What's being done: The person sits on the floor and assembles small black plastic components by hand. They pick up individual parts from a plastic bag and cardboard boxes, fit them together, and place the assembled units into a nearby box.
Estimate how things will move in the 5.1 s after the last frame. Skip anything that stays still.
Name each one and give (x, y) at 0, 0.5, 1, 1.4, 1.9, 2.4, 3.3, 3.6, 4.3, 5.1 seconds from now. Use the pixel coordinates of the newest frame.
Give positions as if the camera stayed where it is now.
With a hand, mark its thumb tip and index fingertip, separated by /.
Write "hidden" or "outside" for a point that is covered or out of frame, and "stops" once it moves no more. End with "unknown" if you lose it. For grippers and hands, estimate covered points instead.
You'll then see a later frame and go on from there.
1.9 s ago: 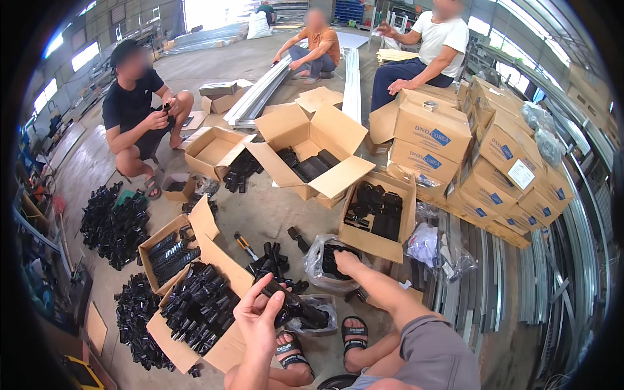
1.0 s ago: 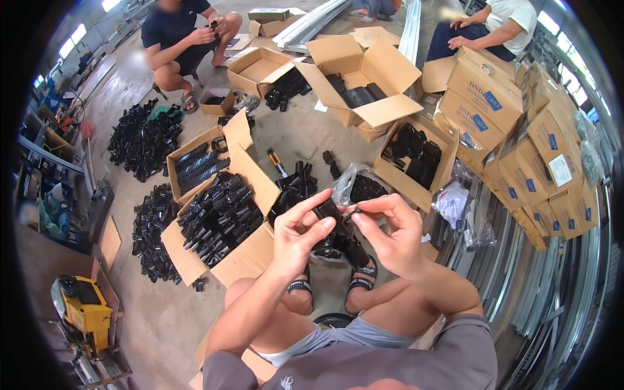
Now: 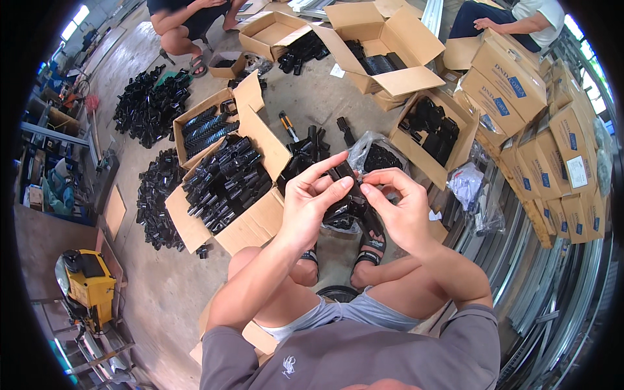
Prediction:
black jointed pipe connector: (357, 198) (356, 199) (357, 204) (354, 204) (354, 207) (346, 191) (355, 194) (348, 192) (317, 169) (309, 163)
left hand: (349, 180)/(344, 155) (351, 183)/(347, 159) (350, 183)/(348, 159) (343, 180)/(346, 158) (349, 186)/(349, 163) (342, 178)/(334, 158) (347, 175)/(347, 186) (340, 174)/(339, 185) (301, 147)/(300, 153) (295, 146)/(292, 150)
right hand: (366, 188)/(367, 180) (365, 189)/(369, 181) (367, 193)/(371, 183) (369, 191)/(372, 183) (363, 194)/(365, 189) (346, 193)/(351, 180) (360, 181)/(358, 185) (360, 178)/(356, 181) (359, 209)/(357, 209) (343, 213)/(343, 212)

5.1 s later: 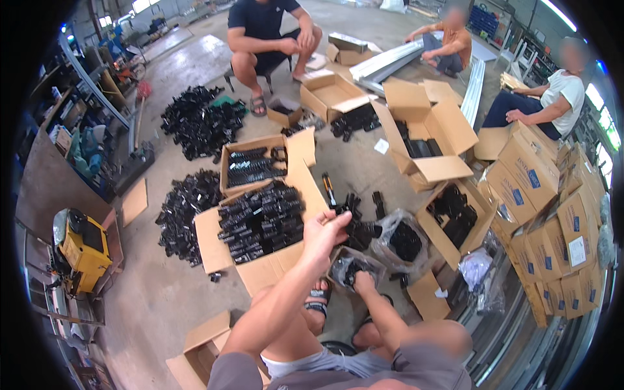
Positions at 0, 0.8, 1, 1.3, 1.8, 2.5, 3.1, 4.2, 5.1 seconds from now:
black jointed pipe connector: (355, 228) (358, 219) (358, 226) (376, 250) (384, 253) (382, 253) (381, 254) stops
left hand: (347, 211)/(342, 213) (348, 208)/(345, 209) (348, 212)/(347, 215) (372, 236)/(372, 237) (382, 242)/(375, 243) (379, 243)/(373, 242) (379, 243)/(373, 244) (375, 248)/(368, 250) (376, 246)/(370, 247)
right hand: (358, 279)/(357, 279) (367, 261)/(365, 262) (390, 228)/(390, 224) (390, 253)/(391, 246) (388, 257)/(392, 251) (385, 259)/(389, 253) (387, 260)/(391, 253) (384, 264)/(389, 259) (383, 265)/(391, 258)

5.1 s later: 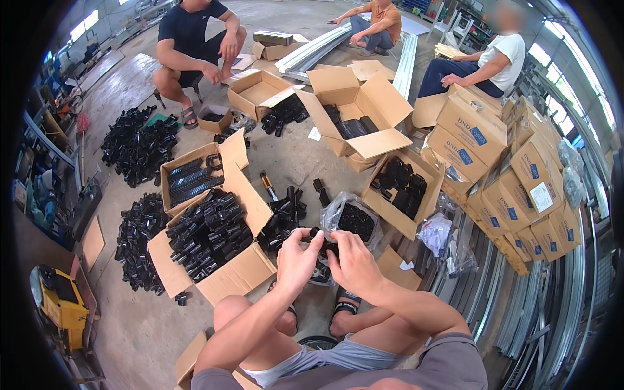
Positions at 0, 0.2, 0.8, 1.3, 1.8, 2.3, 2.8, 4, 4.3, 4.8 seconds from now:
black jointed pipe connector: (326, 245) (326, 245) (327, 244) (327, 245) (325, 244) (326, 245) (337, 237) (268, 217) hidden hidden
left hand: (319, 234)/(314, 236) (321, 234)/(314, 236) (319, 234)/(312, 234) (319, 234)/(312, 235) (319, 234)/(313, 235) (316, 232)/(310, 233) (319, 228)/(319, 228) (263, 225)/(261, 212) (176, 244)/(178, 233) (280, 218)/(280, 213)
right hand: (330, 251)/(336, 243) (332, 251)/(335, 241) (330, 251)/(335, 240) (331, 249)/(336, 237) (330, 252)/(334, 239) (326, 252)/(335, 232) (338, 250)/(348, 230) (362, 229)/(369, 206) (366, 257)/(365, 229) (348, 295)/(344, 273)

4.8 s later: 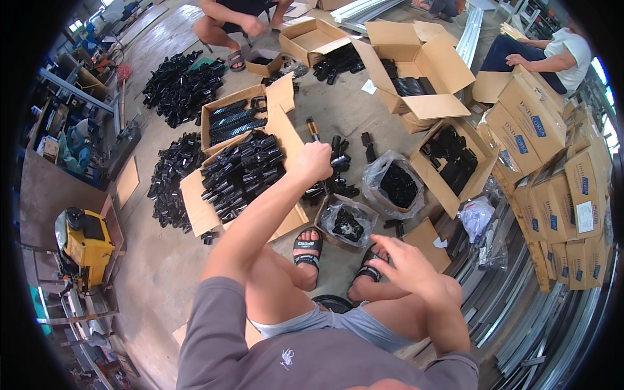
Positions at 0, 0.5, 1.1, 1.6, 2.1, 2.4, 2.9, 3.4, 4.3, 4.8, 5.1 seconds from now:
left hand: (321, 167)/(322, 162) (343, 134)/(343, 127) unknown
right hand: (374, 263)/(376, 238) (383, 262)/(386, 236) (390, 259)/(394, 232) (390, 258)/(393, 233) (392, 258)/(396, 233) (391, 258)/(395, 233) (392, 257)/(397, 233) (388, 259)/(393, 233) (399, 240)/(400, 229) (403, 197)/(403, 196) (402, 211)/(407, 215)

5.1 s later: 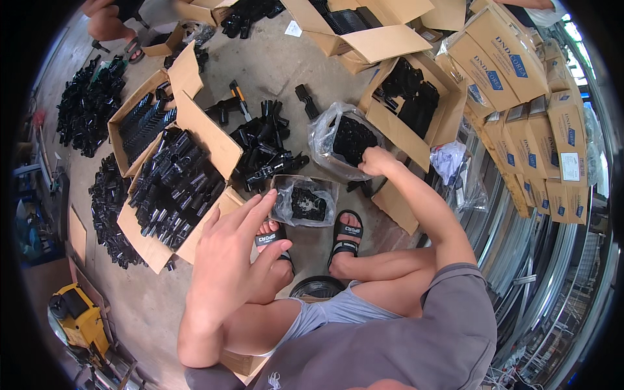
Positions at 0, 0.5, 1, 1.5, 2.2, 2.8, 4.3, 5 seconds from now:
black jointed pipe connector: (361, 187) (359, 186) (344, 199) (337, 225) (350, 281) (352, 284) (281, 210) (288, 205)
left hand: (282, 245)/(273, 193) (298, 254)/(285, 200) (331, 239)/(321, 209) (329, 230)/(332, 199) (339, 283)/(340, 244) (344, 293)/(344, 258) (300, 226)/(292, 191) (304, 218)/(294, 190)
right hand: (363, 168)/(370, 171) (361, 191)/(368, 186) (339, 186)/(347, 193) (352, 210)/(352, 204) (357, 256)/(362, 239) (355, 260)/(353, 246) (319, 199)/(318, 180) (335, 195)/(338, 157)

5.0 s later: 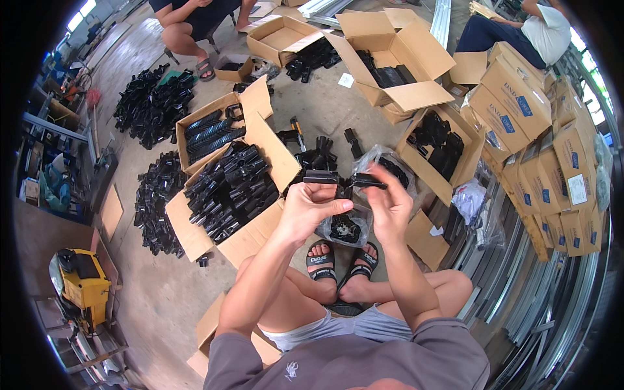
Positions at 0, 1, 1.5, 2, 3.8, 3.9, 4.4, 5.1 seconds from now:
black jointed pipe connector: (344, 183) (321, 190) (321, 182) (340, 199) (353, 195) stops
small black bolt: hidden hidden (375, 173) (340, 192) (366, 195) stops
left hand: (351, 203)/(345, 187) (325, 211)/(314, 188) (329, 206)/(320, 183) (338, 210)/(330, 186) (350, 213)/(344, 199) (350, 214)/(344, 199) (352, 216)/(344, 200) (354, 215)/(349, 199)
right hand: (374, 186)/(377, 164) (375, 182)/(378, 181) (378, 176)/(377, 170) (344, 196)/(344, 192) (374, 197)/(362, 190) (374, 197)/(362, 190) (373, 202)/(362, 193) (372, 197)/(367, 194)

